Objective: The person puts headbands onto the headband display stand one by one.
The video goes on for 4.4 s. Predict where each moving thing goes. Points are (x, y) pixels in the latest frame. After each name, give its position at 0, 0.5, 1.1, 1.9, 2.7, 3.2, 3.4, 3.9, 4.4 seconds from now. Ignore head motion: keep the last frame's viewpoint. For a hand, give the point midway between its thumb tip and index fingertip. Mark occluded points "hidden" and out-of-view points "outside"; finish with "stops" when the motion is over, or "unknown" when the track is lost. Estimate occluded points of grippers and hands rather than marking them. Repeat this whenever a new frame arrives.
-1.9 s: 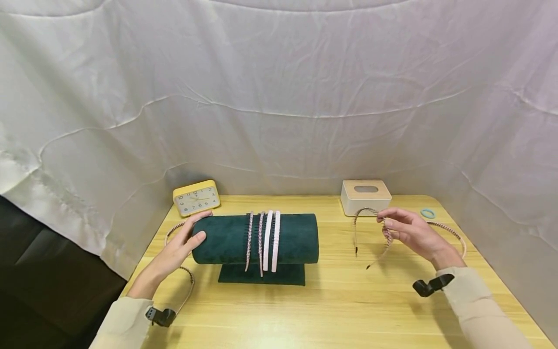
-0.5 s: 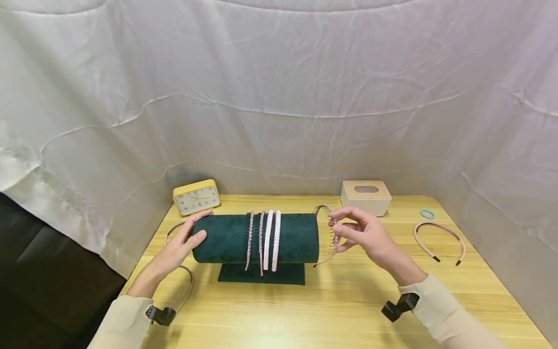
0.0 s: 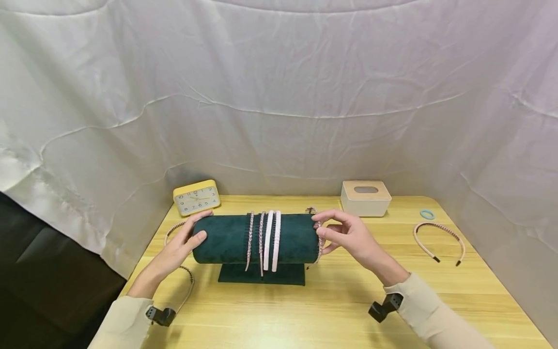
thin pink braided headband: (320, 226) (313, 228) (313, 227) (303, 228) (294, 228) (289, 229) stops
right hand: (317, 227) (312, 232) (315, 223) (303, 222) (294, 222) (289, 222) (288, 222) (293, 217) unknown

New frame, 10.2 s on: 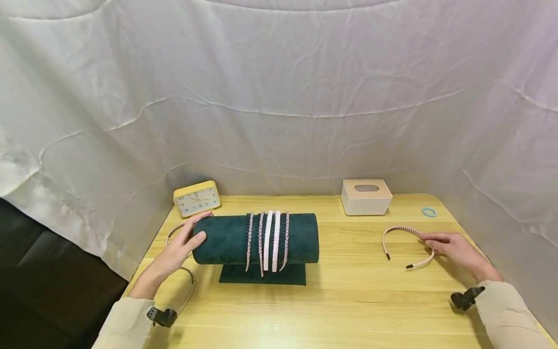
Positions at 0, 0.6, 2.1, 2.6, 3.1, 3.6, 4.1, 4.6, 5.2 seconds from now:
wide pale pink toothed headband: (412, 231) (415, 235) (422, 227) (417, 226) (398, 224) (372, 221) (342, 223) (323, 225) (312, 229)
right hand: (423, 239) (422, 243) (428, 231) (418, 226) (399, 222) (371, 220) (341, 226) (324, 232) (312, 233)

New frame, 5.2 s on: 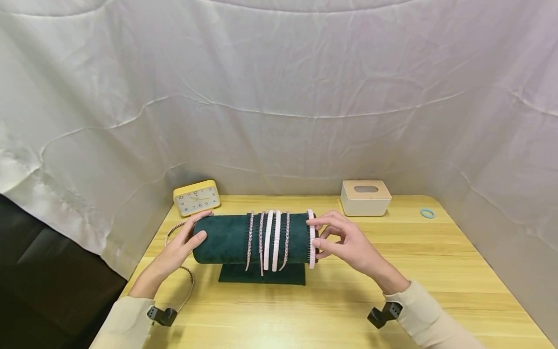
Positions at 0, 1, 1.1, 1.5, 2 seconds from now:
wide pale pink toothed headband: (312, 229) (308, 230) (305, 230) (297, 231) (296, 232)
right hand: (312, 233) (310, 224) (307, 224) (299, 224) unknown

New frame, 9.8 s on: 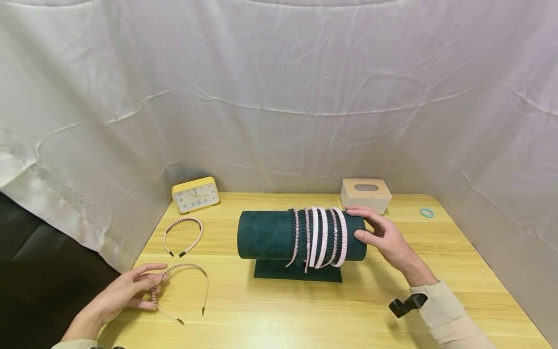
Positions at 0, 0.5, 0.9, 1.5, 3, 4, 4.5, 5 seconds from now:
thin pink braided headband: (164, 273) (165, 267) (174, 254) (196, 239) (237, 222) (241, 225) (256, 225) (269, 226)
left hand: (166, 272) (169, 267) (175, 260) (200, 242) (242, 217) (246, 217) (260, 217) (274, 218)

